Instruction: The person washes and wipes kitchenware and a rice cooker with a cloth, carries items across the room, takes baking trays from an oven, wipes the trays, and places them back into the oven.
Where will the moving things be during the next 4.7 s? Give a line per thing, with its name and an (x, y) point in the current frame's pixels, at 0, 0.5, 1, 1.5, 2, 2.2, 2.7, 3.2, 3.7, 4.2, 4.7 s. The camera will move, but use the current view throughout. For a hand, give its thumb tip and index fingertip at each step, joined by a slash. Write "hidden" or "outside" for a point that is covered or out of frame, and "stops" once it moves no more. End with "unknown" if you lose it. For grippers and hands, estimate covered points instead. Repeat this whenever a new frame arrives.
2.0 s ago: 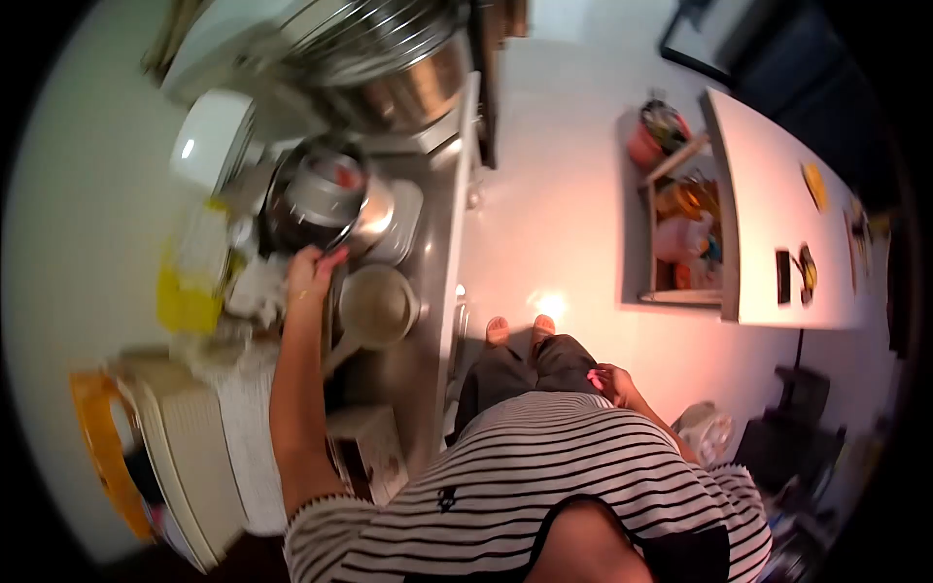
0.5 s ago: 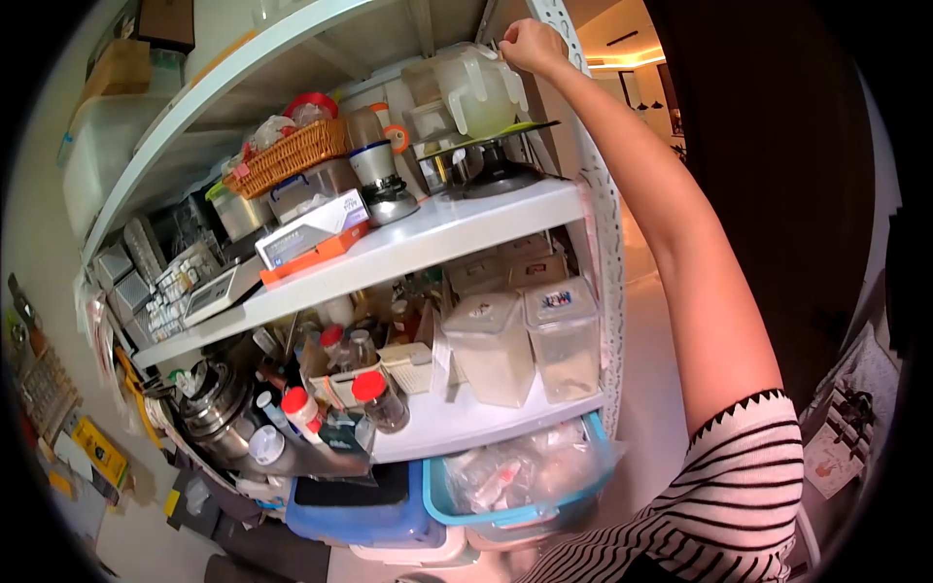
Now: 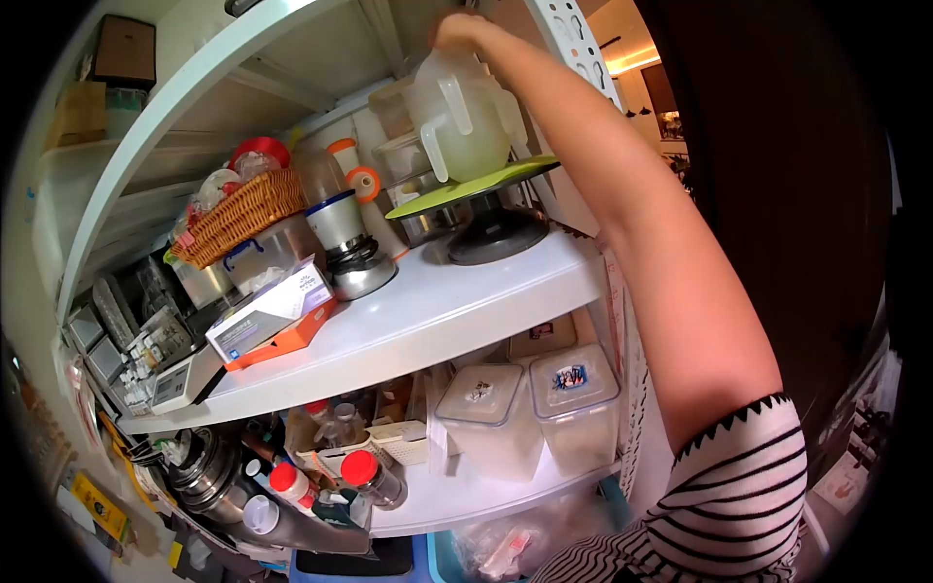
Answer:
translucent plastic measuring cup: (450, 58) (448, 38) (311, 341) outside hidden hidden hidden hidden hidden hidden hidden
clear plastic food container: (202, 552) (202, 552) (202, 552) (202, 552) (202, 552) (202, 552) (225, 556) (236, 566) outside outside outside

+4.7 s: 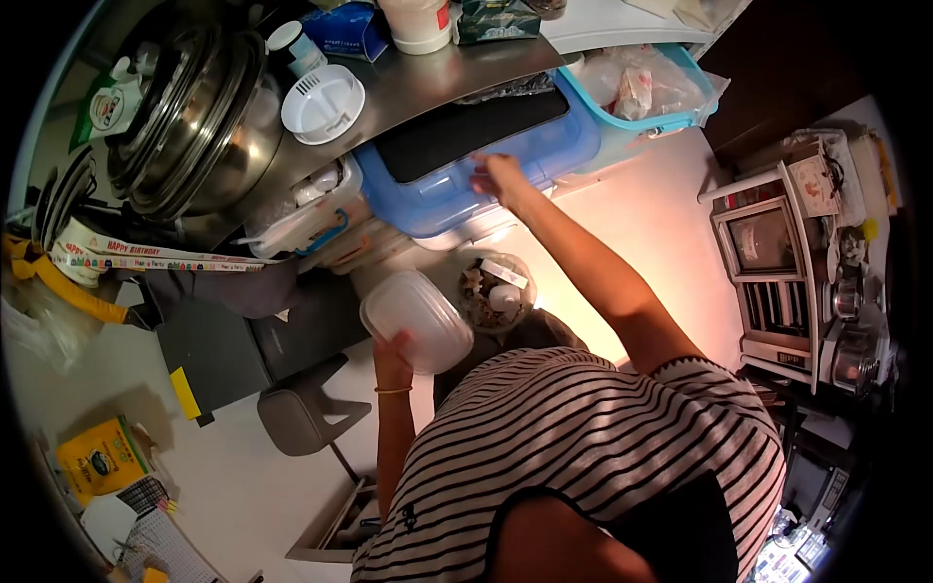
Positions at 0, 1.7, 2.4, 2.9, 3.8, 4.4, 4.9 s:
clear plastic food container: (417, 321) (382, 234) (414, 233) (410, 233) (392, 221) (399, 194) (373, 176)
black textured baking tray: (469, 130) (586, 531) (621, 540) stops
blue storage bin lid: (478, 157) (478, 157) (478, 157) (481, 152) (492, 158) (518, 150) (509, 147)
left hand: (406, 331)/(394, 310) (362, 220)/(387, 221) (390, 237)/(397, 219) (390, 196)/(389, 189) (400, 168)/(398, 152) (395, 160)/(374, 141) (430, 195)/(384, 162)
right hand: (468, 161)/(473, 160) (534, 547)/(540, 548) (543, 298)/(531, 290) (458, 187)/(450, 202) (483, 189)/(473, 203) (520, 178)/(517, 194) (511, 179)/(508, 194)

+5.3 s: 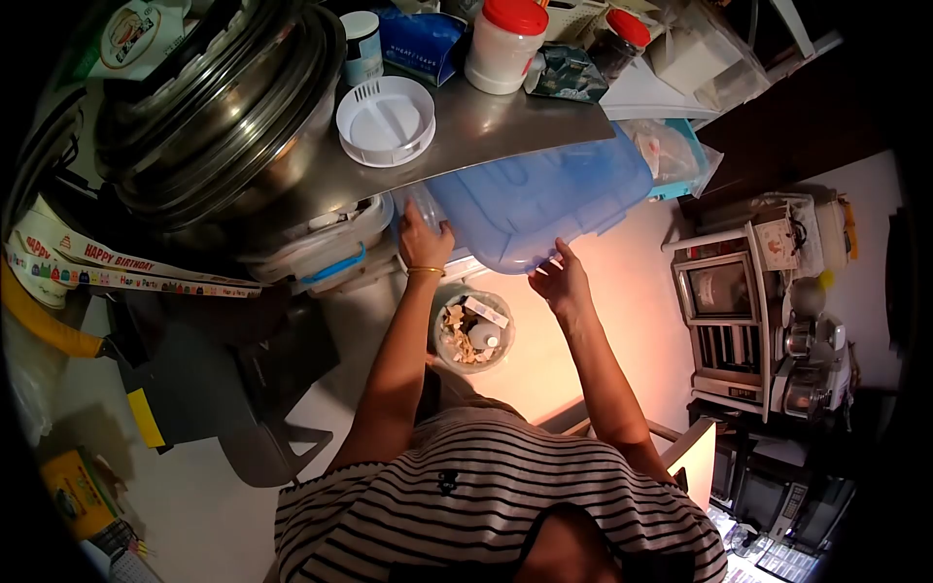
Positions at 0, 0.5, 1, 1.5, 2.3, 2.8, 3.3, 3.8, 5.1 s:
blue storage bin lid: (536, 198) (528, 200) (512, 207) (510, 199) hidden hidden hidden hidden hidden
glass and steel oven door: hidden hidden hidden hidden (757, 490) (757, 490) (757, 490) (757, 490) (735, 518)
left hand: (448, 231)/(409, 194) (440, 212)/(413, 188) (468, 233)/(459, 208) (464, 278)/(459, 241) (707, 345)/(714, 339) (760, 348)/(760, 350) (772, 447)/(770, 450) (750, 508)/(749, 510) (712, 550)/(714, 547)
right hand: (558, 239)/(545, 248) (546, 237)/(533, 248) (494, 247)/(472, 262) (469, 235)/(468, 253) (701, 401)/(699, 399) (769, 439)/(769, 437) (745, 505)/(745, 503) (737, 530)/(736, 529) (763, 498)/(767, 494)

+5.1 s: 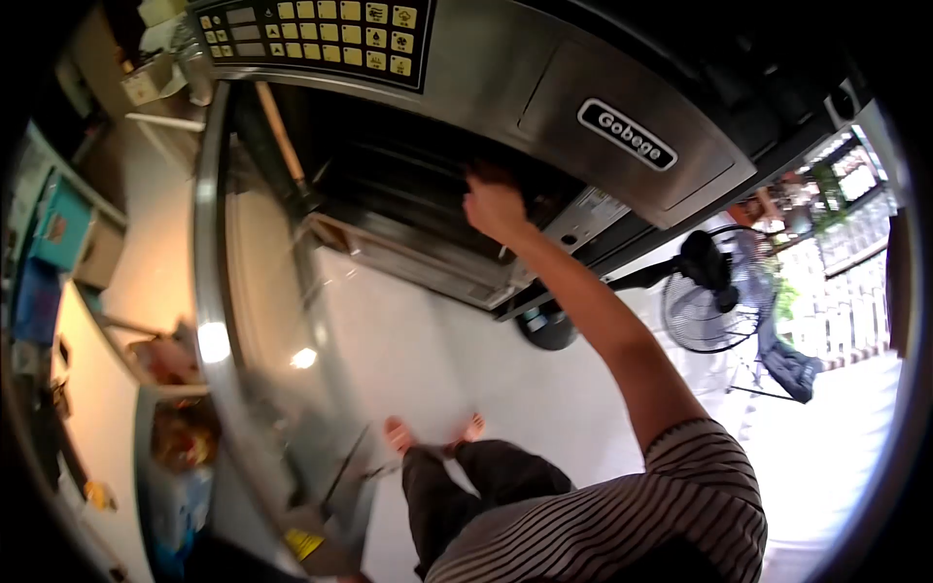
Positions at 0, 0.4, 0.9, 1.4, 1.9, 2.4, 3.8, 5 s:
glass and steel oven door: (277, 350) (209, 331) (196, 305) (208, 277) (301, 237) (413, 199) stops
black textured baking tray: (423, 189) (398, 196) (403, 289) (580, 521) outside (89, 422) (36, 294) hidden
left hand: (320, 483)/(297, 473) (214, 497)/(208, 497) (174, 444)/(167, 439) (230, 462)/(216, 454) outside (147, 493)/(142, 455) (51, 301)/(51, 303) unknown
right hand: (473, 198)/(469, 176) (454, 217)/(448, 211) (471, 366)/(473, 367) (654, 546)/(664, 556) outside (207, 463)/(202, 463) (46, 240)/(46, 246) unknown

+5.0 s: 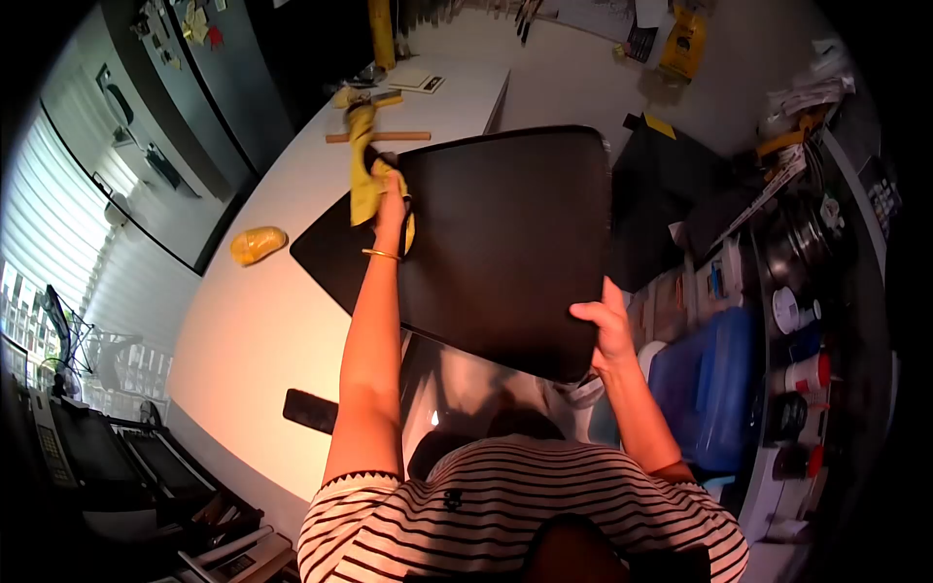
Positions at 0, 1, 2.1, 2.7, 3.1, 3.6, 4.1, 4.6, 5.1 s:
black textured baking tray: (332, 255) (332, 255) (373, 260) (381, 251) (397, 236) (397, 236) (397, 236) (384, 217) (368, 207)
black textured baking tray: (488, 248) (318, 172) (231, 358) (244, 308) stops
yellow and grey cloth: (373, 175) (298, 262) (282, 423) (294, 360) (296, 356) (297, 351) stops
beige paper towel: hidden hidden hidden hidden (662, 68) (664, 75) (582, 109) (423, 197) (337, 193)
left hand: (402, 177)/(419, 170) (276, 249)/(283, 250) (253, 409)/(242, 420) (295, 344)/(279, 324) (447, 171)/(446, 162) (565, 161)/(554, 161) (582, 151)/(564, 143) (429, 272)/(419, 262) (351, 211)/(335, 202)
right hand: (576, 310)/(566, 264) (363, 147)/(356, 107) (444, 281)/(448, 290) (444, 288)/(448, 285) (619, 241)/(616, 240) (665, 86)/(662, 88) (577, 168)/(575, 168) (454, 263)/(454, 268) (453, 243)/(447, 234)

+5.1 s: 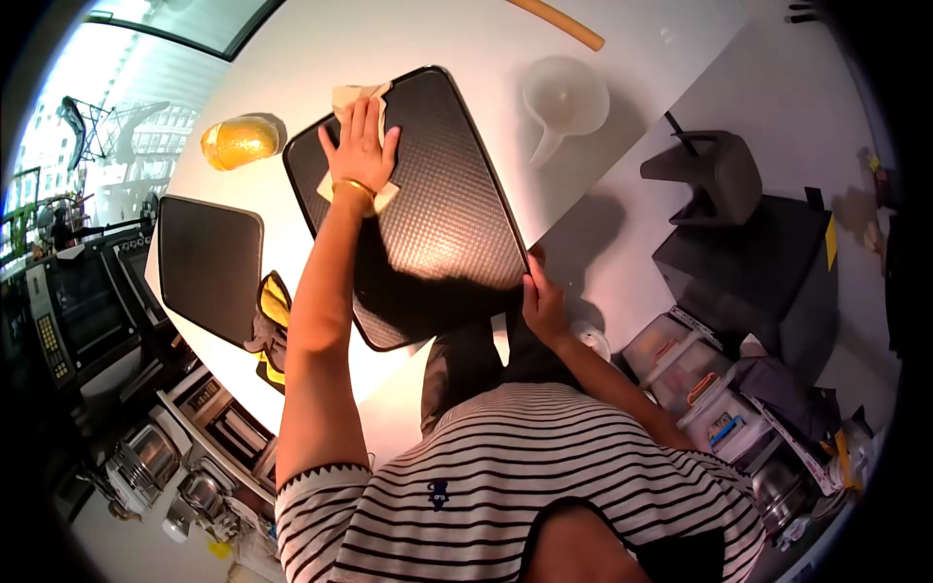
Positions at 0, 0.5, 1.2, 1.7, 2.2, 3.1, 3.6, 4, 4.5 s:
black textured baking tray: (408, 208) (405, 198) (375, 208) (373, 189) (379, 216) (382, 217) (386, 209) (382, 215) (375, 233)
beige paper towel: (359, 138) (424, 145) (312, 247) (371, 101) (419, 275) (305, 151) (381, 83) (418, 163) (347, 281)
left hand: (396, 130)/(375, 99) (468, 163)/(441, 127) (369, 225)/(322, 227) (444, 114)/(425, 86) (478, 299)/(468, 270) (361, 161)/(331, 136) (399, 112)/(399, 97) (445, 214)/(457, 187) (389, 264)/(392, 261)
right hand: (530, 274)/(531, 253) (525, 272)/(525, 245) (425, 169)/(436, 128) (440, 164)/(440, 121) (438, 135)/(453, 97) (452, 135)/(454, 108) (452, 135)/(459, 110) (455, 135)/(458, 113) (474, 253)/(500, 252)

